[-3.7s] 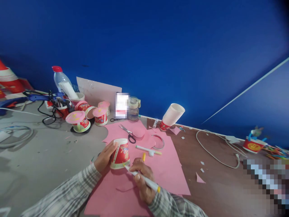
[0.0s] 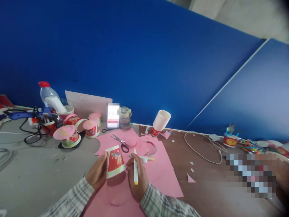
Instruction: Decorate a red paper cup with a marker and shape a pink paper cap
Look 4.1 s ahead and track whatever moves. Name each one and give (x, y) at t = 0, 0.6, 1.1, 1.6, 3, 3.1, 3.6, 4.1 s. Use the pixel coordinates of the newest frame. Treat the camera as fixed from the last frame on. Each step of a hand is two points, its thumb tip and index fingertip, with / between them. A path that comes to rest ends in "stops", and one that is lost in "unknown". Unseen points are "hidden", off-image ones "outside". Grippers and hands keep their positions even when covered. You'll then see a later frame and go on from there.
red paper cup: (115, 162) (115, 194) (113, 185) (113, 188) (114, 193) (114, 193) (114, 193) (115, 190)
white marker with yellow end: (135, 168) (133, 156) (128, 158) (133, 163) (136, 167) stops
yellow marker cap: (138, 165) (138, 165) (138, 165) hidden (144, 152) (144, 152) (142, 154) (139, 158)
left hand: (106, 152)/(115, 150) (114, 176)/(126, 168) (111, 166)/(122, 163) (112, 170)/(123, 166) (113, 174)/(124, 170) (113, 173)/(123, 170) (114, 174)/(125, 172) (116, 171)/(126, 170)
right hand: (130, 167)/(131, 155) (126, 169)/(130, 152) (140, 159)/(139, 157) (136, 166)/(135, 167) (145, 153)/(145, 151) (145, 153)/(145, 151) (143, 154)/(144, 152) (139, 157)/(140, 155)

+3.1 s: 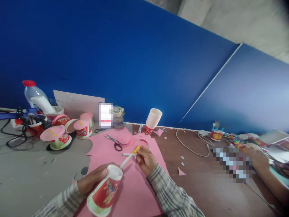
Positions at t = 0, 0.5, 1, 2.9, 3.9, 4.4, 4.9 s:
red paper cup: (106, 190) (106, 190) (107, 187) (115, 184) (108, 158) (118, 173) (105, 150)
white marker with yellow end: (126, 161) (126, 161) (125, 161) (113, 160) stops
yellow marker cap: (137, 149) (135, 151) (132, 155) hidden (124, 152) stops
round pink paper cap: (125, 139) (125, 139) (125, 139) (126, 151) (134, 153) (143, 145) (134, 149)
left hand: (105, 171)/(116, 168) (106, 171)/(117, 169) (108, 169)/(118, 168) (113, 179)/(122, 164) (110, 167)/(109, 147) (119, 180)/(120, 158) (106, 154)/(100, 140)
right hand: (137, 150)/(137, 148) (136, 151)/(136, 149) (131, 154)/(132, 152) (129, 150)/(123, 144) (135, 152)/(133, 150) (146, 147)/(144, 139) (137, 150)/(136, 145)

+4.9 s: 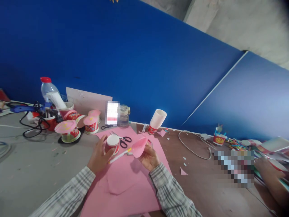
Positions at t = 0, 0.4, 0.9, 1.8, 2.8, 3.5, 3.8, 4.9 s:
white marker with green end: (131, 154) (131, 154) (131, 154) (135, 148) (139, 153) (155, 142) (154, 151) (140, 158)
pale marker cap: hidden (148, 153) (148, 153) hidden (131, 166) hidden hidden hidden
round pink paper cap: (140, 146) (126, 163) (121, 173) (124, 177) (122, 181) (123, 172) (124, 172) (124, 178)
left hand: (114, 149)/(108, 136) (121, 164)/(124, 149) unknown
right hand: (144, 147)/(143, 142) (131, 160)/(128, 157) (128, 166)/(127, 170) (137, 150)/(136, 150) (138, 150)/(140, 153) (161, 140)/(156, 141) (154, 157)/(151, 149) (132, 167)/(131, 156)

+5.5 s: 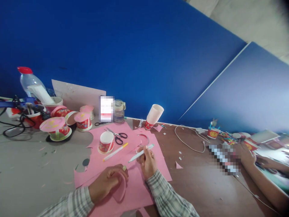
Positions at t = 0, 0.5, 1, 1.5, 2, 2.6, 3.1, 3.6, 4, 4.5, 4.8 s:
white marker with green end: (141, 153) (143, 149) (144, 146) (140, 154) (136, 157) (137, 162) (142, 156) (122, 136) stops
pale marker cap: (124, 168) (126, 170) (125, 169) (124, 169) (122, 166) (124, 167) (132, 151) (117, 143) stops
round pink paper cap: (120, 185) (121, 186) (120, 184) (119, 182) (117, 180) (118, 183) (116, 179) (116, 176) (119, 171) (116, 171) (119, 171)
small white tape piece: (138, 151) (138, 151) (138, 151) (138, 151) (138, 151) (138, 151) (138, 151) (138, 151) (137, 151) (121, 164) (135, 151)

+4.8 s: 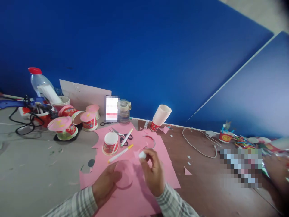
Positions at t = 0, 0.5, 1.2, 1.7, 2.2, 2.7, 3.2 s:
round pink paper cap: (124, 174) (118, 177) (119, 181) (123, 173) (124, 173) stops
small white tape piece: (142, 156) (137, 155) (135, 159) (134, 163) (124, 168) (124, 167) (130, 161)
left hand: (123, 177)/(127, 163) (120, 170)/(124, 165) (122, 171)/(126, 165) (123, 167)/(126, 159) (128, 180)/(132, 166) (126, 175)/(132, 168) unknown
right hand: (139, 159)/(140, 155) (136, 156)/(136, 154) (135, 159)/(136, 155) (133, 165)/(133, 160) (123, 171)/(121, 167) (123, 169)/(123, 170) (130, 162)/(130, 163)

